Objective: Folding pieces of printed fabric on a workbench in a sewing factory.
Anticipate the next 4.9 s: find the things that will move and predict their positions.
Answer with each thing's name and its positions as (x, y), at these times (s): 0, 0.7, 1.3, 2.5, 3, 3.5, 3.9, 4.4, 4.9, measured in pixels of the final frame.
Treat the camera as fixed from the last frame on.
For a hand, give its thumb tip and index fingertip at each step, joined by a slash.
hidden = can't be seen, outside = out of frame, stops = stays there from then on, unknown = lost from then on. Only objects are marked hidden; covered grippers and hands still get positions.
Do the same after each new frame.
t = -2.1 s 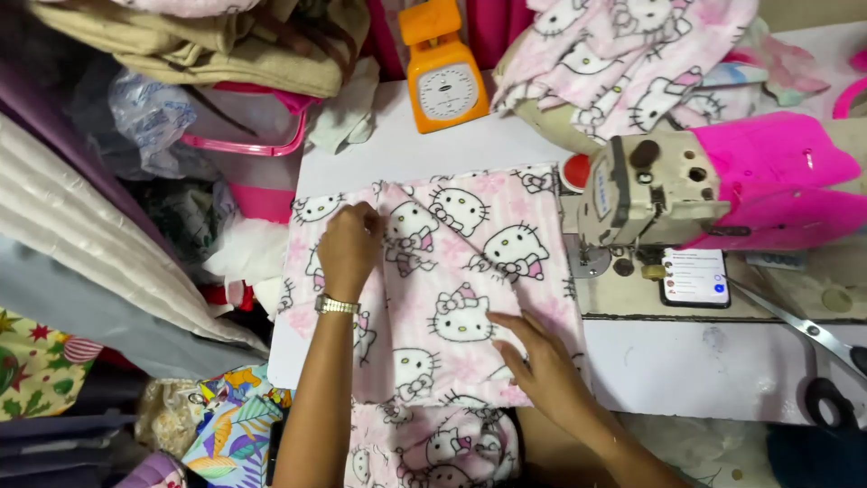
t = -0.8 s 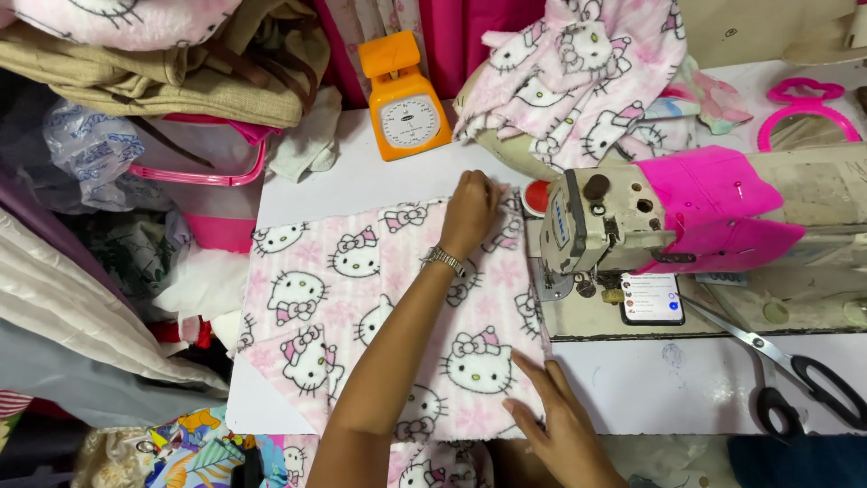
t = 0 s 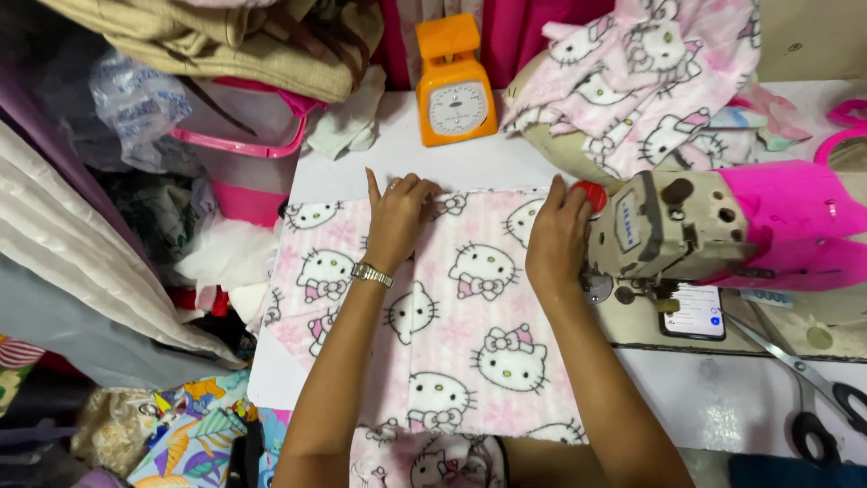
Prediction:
pink Hello Kitty fleece fabric piece: (427, 312) (438, 302) (438, 302) (425, 315) (414, 331) (410, 327) (439, 323) (483, 324) (505, 324)
left hand: (436, 205)/(437, 194) (444, 205)/(445, 187) (553, 256)/(573, 254) (580, 249)/(564, 195) (466, 233)/(449, 191) (289, 369)/(281, 309) (292, 286)/(302, 281) (403, 194)/(424, 185) (518, 206)/(512, 200)
right hand: (553, 206)/(563, 180) (544, 232)/(539, 203) (570, 384)/(584, 364) (545, 392)/(546, 346) (471, 351)/(462, 317) (323, 331)/(322, 319) (372, 385)/(369, 374) (543, 429)/(523, 402) (578, 431)/(563, 396)

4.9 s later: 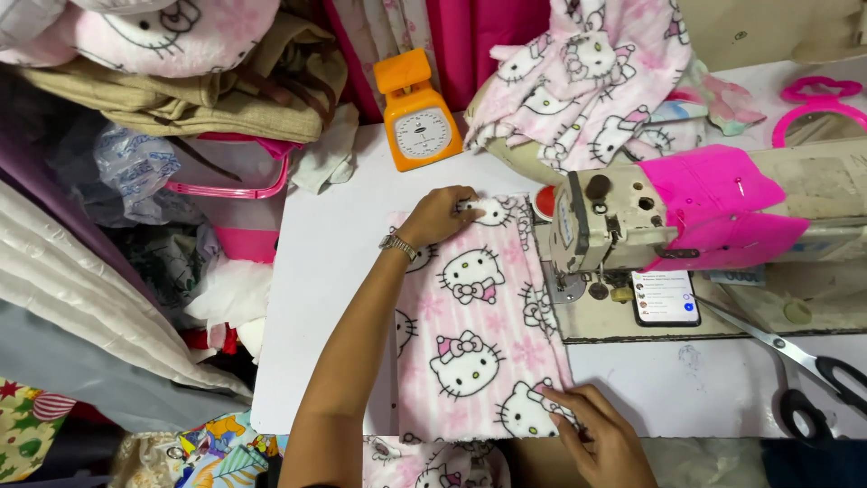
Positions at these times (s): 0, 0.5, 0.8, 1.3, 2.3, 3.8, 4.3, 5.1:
pink Hello Kitty fleece fabric piece: (481, 323) (480, 318) (484, 315) (485, 329) (490, 330) (459, 363) (301, 300) (340, 375)
left hand: (484, 212)/(480, 207) (499, 207)/(495, 199) (493, 204)/(490, 197) (510, 225)/(537, 222) (520, 216)/(521, 214) (305, 248)/(316, 240) outside outside
right hand: (556, 418)/(540, 386) (561, 419)/(546, 384) (568, 417)/(553, 386) (552, 379)/(570, 365) (525, 419)/(534, 369) (529, 387)/(528, 364) (391, 8)/(395, 17) (583, 383)/(529, 378)

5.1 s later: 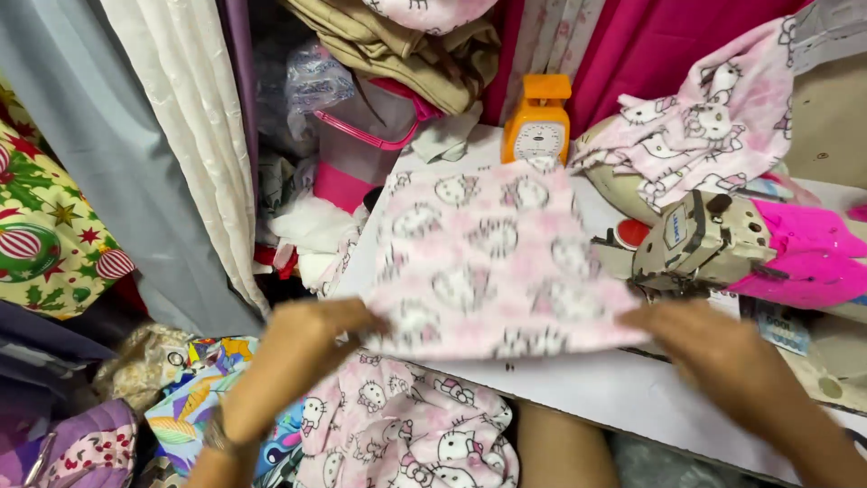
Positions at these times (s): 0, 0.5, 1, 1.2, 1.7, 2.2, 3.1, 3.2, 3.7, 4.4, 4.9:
pink Hello Kitty fleece fabric piece: (481, 264) (477, 303) (478, 289) (477, 284) (476, 286) (481, 271) (482, 291) (487, 262) (483, 296) stops
left hand: (374, 341)/(393, 331) (384, 320)/(387, 312) (390, 262)/(367, 240) (392, 270)/(409, 261) (403, 268)/(401, 248) (456, 288)/(450, 250) (429, 260)/(429, 236) (420, 239)/(423, 213) (420, 347)/(419, 326) (460, 276)/(440, 246) (483, 367)/(483, 342)
right hand: (668, 335)/(628, 317) (587, 290)/(583, 267) (539, 236)/(547, 212) (556, 247)/(541, 243) (542, 242)/(535, 235) (461, 282)/(460, 250) (534, 255)/(526, 225) (543, 234)/(538, 211) (554, 359)/(554, 330) (523, 273)/(539, 245) (549, 344)/(538, 337)

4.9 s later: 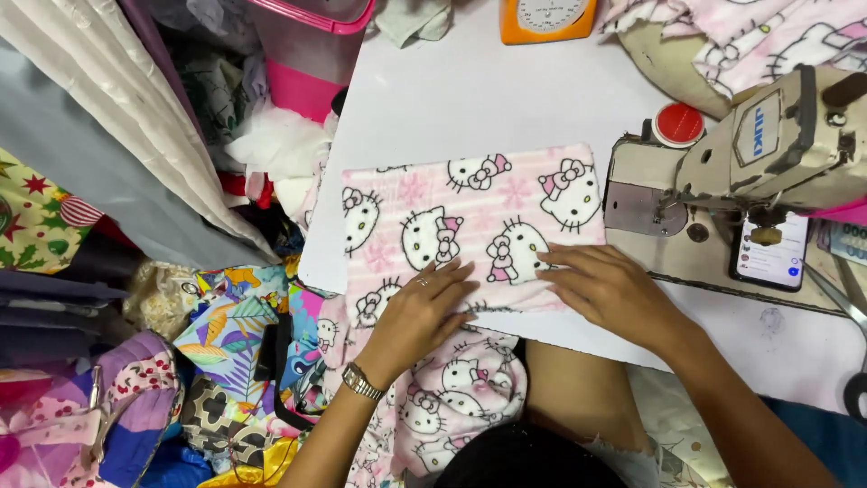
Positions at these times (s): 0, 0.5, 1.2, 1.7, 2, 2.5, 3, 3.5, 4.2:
pink Hello Kitty fleece fabric piece: (471, 233) (478, 239) (468, 213) (458, 238) (469, 236) (472, 231) (471, 233) (471, 247) (463, 212)
left hand: (477, 319)/(477, 288) (362, 184)/(365, 164) (362, 136)/(369, 121) (387, 311)/(398, 299) (400, 328)/(409, 318) (383, 313)/(389, 314) (372, 293)/(373, 291) (338, 258)/(341, 250) (168, 43)/(131, 30)
right hand: (557, 288)/(544, 279) (575, 167)/(556, 149) (608, 96)/(602, 80) (597, 284)/(568, 272) (596, 297)/(581, 289) (588, 302)/(586, 294) (584, 293)/(581, 284) (608, 256)/(615, 239) outside

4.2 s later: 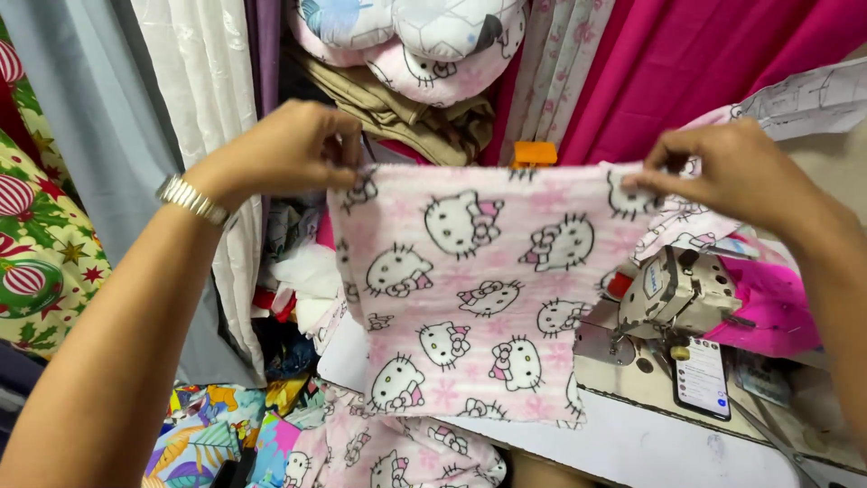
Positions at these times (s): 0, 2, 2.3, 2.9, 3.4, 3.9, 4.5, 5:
pink Hello Kitty fleece fabric piece: (481, 287) (518, 156) (476, 305) (462, 352) (462, 350) (463, 350) (464, 352) (461, 358)
right hand: (635, 187)/(648, 189) (715, 128)/(732, 120) (619, 428)/(607, 408) (592, 482)/(582, 466) (593, 480)/(588, 470) (595, 466)/(591, 457) (598, 484)/(590, 466) outside/(584, 469)

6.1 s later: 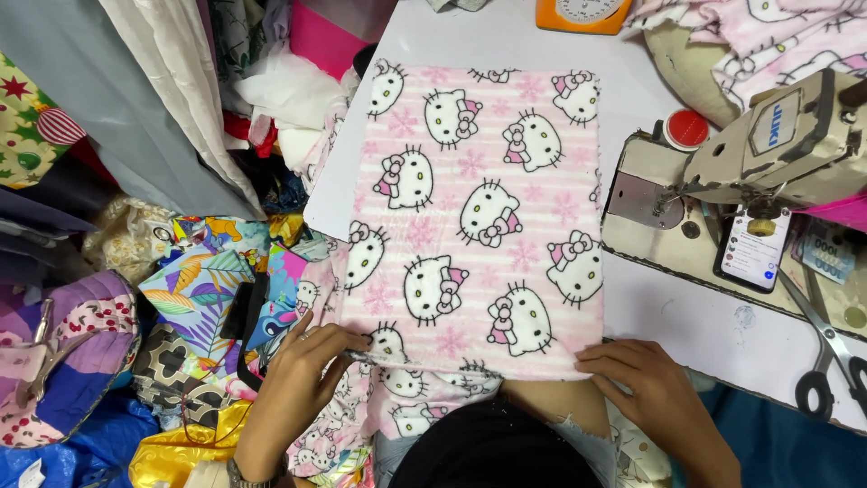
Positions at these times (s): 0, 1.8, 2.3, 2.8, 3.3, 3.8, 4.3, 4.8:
pink Hello Kitty fleece fabric piece: (478, 220) outside (623, 10) outside (504, 222) (510, 204) (506, 183) (506, 185)

